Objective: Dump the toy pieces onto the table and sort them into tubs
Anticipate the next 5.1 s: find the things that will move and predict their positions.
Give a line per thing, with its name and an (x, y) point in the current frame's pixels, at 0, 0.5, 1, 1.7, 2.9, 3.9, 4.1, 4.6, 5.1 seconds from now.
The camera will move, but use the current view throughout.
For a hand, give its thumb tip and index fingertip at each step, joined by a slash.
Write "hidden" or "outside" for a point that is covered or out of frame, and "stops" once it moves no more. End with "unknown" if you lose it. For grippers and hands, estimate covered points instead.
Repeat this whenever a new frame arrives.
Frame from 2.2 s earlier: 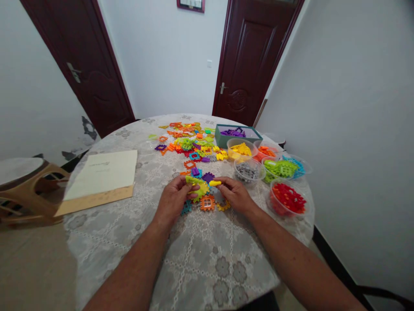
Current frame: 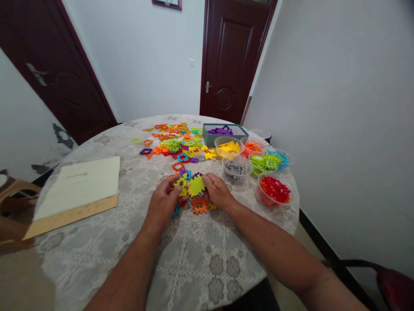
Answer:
lime green gear piece: (196, 186) (190, 188) (256, 152) (258, 160) hidden hidden hidden hidden hidden
lime green toothed tile: (180, 185) (188, 189) (255, 154) (258, 162) hidden hidden hidden hidden hidden
solid grey square tile: (210, 195) (210, 195) (210, 195) (210, 195) (208, 198) (210, 191) (209, 191) (227, 171) (232, 167)
solid yellow gear tile: hidden hidden (193, 190) (193, 190) (193, 190) (200, 183) stops
left hand: (184, 187)/(181, 177) (193, 194)/(192, 182) (185, 185)/(183, 183) (184, 187)/(184, 184) (171, 194)/(163, 192) (177, 193)/(178, 194) (177, 194)/(179, 194) (188, 212)/(188, 196) (186, 206)/(185, 192)
right hand: (204, 177)/(203, 187) (194, 188)/(195, 187) (257, 149)/(257, 149) (257, 157)/(259, 159) (207, 208)/(205, 192) (209, 196)/(204, 181) (209, 192)/(205, 186) (226, 172)/(222, 166) (236, 169)/(232, 161)

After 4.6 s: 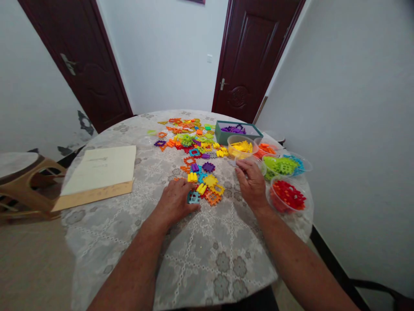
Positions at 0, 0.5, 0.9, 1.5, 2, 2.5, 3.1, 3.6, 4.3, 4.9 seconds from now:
solid grey square tile: (241, 169) (244, 166) (248, 165) hidden hidden hidden hidden hidden hidden hidden
yellow square frame tile: (218, 189) (218, 189) (218, 189) (220, 185) (213, 184) (215, 180) (208, 186) (218, 178) (213, 182) (215, 188)
left hand: (196, 206)/(197, 190) (196, 199)/(195, 186) (191, 193)/(194, 179) (195, 193)/(194, 181) (196, 186)/(195, 182) (193, 183)/(193, 178) (198, 187)/(199, 184) (199, 189)/(200, 182) (203, 189)/(203, 176) (208, 196)/(211, 177)
right hand: (239, 170)/(235, 164) (249, 168)/(245, 160) (221, 190)/(218, 186) (222, 181)/(221, 185) (216, 184)/(210, 177) (218, 185)/(216, 184) (216, 182)/(215, 193) (219, 180)/(218, 182) (217, 184)/(214, 183) (216, 187)/(215, 186)

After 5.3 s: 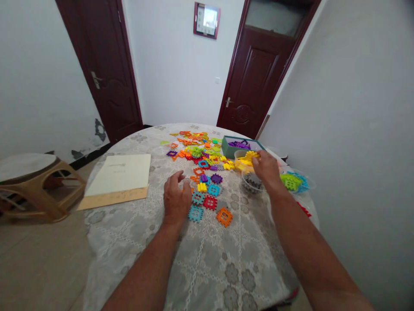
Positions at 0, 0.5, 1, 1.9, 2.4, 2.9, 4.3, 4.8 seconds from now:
small yellow connector: (202, 187) (202, 187) (204, 191) (214, 182) (220, 185) (233, 171) hidden hidden
orange window tile: (224, 217) (224, 217) (224, 217) (224, 217) (224, 217) (224, 217) (236, 212) (234, 201)
left hand: (186, 182)/(184, 173) (187, 190)/(189, 181) (199, 196)/(194, 189) (209, 203)/(203, 196) (205, 197)/(205, 190) (201, 196)/(203, 189) (193, 198)/(197, 184) (187, 199)/(191, 188)
right hand: (254, 159)/(254, 155) (224, 177)/(216, 172) (209, 194)/(199, 188) (213, 187)/(213, 182) (223, 190)/(220, 180) (237, 174)/(233, 167) (238, 209)/(238, 208) (236, 200)/(238, 199)

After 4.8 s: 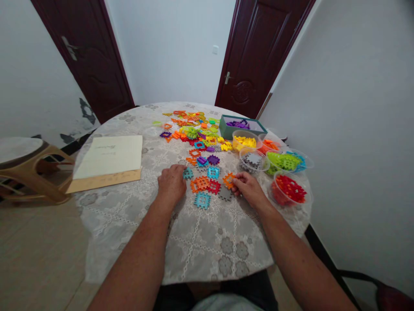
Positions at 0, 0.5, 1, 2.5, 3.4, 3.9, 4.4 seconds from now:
orange window tile: (230, 181) (229, 180) (228, 179) (230, 176) (216, 178) (218, 180) (238, 182)
orange square frame tile: (200, 184) (200, 184) (203, 180) (204, 171) (214, 178) (216, 180) (236, 183)
left hand: (181, 180)/(186, 169) (190, 179)/(196, 170) (200, 187)/(201, 181) (201, 177)/(201, 182) (216, 180)/(216, 177) (217, 187)/(216, 180) (215, 180)/(212, 181)
right hand: (232, 180)/(234, 179) (231, 179)/(233, 181) (231, 179)/(232, 180) (234, 179)/(234, 177) (225, 186)/(224, 182) (228, 182)/(229, 170) (240, 185)/(240, 184)

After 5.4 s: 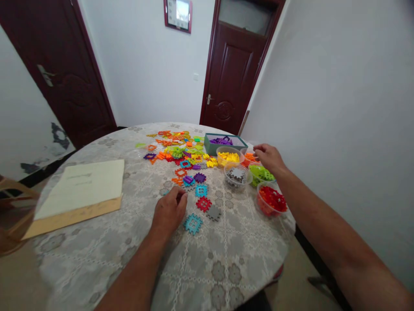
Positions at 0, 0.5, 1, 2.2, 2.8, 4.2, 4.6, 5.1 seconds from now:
red window tile: (204, 204) (204, 204) (201, 205) (279, 189) hidden hidden hidden hidden
bright blue window tile: (201, 190) (201, 190) (201, 190) (201, 190) (201, 190) (201, 191) (202, 192) (235, 167)
teal window tile: (193, 224) (193, 224) (193, 224) (195, 218) (188, 208) (171, 193) (178, 197) (186, 198)
left hand: (185, 195)/(185, 197) (193, 207)/(195, 202) (195, 210)/(198, 205) (195, 226)/(198, 207) (190, 216)/(191, 203) (178, 198)/(172, 187) (182, 202)/(179, 192) (186, 203)/(184, 193)
right hand: (256, 153)/(252, 151) (209, 214)/(211, 205) (204, 213)/(204, 200) (284, 196)/(282, 184) (215, 219)/(211, 206) (202, 195)/(201, 184) (201, 199)/(200, 188) (235, 176)/(234, 162)

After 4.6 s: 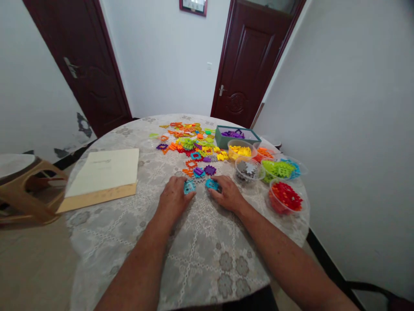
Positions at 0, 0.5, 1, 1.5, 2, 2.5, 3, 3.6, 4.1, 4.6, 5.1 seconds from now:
bright blue window tile: (212, 184) (249, 160) (293, 164) hidden hidden hidden hidden hidden hidden hidden hidden
teal window tile: (189, 187) (193, 189) (189, 184) (185, 183) (176, 180) (183, 186) (182, 186) (188, 183) (196, 183) (205, 181) (210, 176)
teal toothed tile: hidden hidden hidden hidden (183, 186) hidden hidden (190, 185) (197, 185) (206, 182) (199, 180)
grey square frame tile: hidden (212, 183) (212, 183) (212, 183) (212, 184) (213, 183) (234, 167) (245, 164) hidden hidden hidden
left hand: (192, 192)/(189, 182) (196, 193)/(194, 183) (193, 187)/(188, 178) (188, 186)/(182, 176) (178, 184)/(172, 172) (186, 192)/(181, 179) (185, 191)/(178, 183) (192, 189)/(187, 175) (198, 192)/(197, 170) (202, 192)/(202, 174) (199, 186)/(199, 185)
right hand: (211, 190)/(210, 179) (249, 170)/(248, 155) (301, 158)/(304, 156) (314, 161)/(311, 158) (213, 190)/(210, 179) (211, 189)/(210, 177) (233, 168)/(228, 158) (249, 167)/(250, 160) (214, 179)/(212, 174) (208, 183)/(206, 176) (216, 176)/(214, 173)

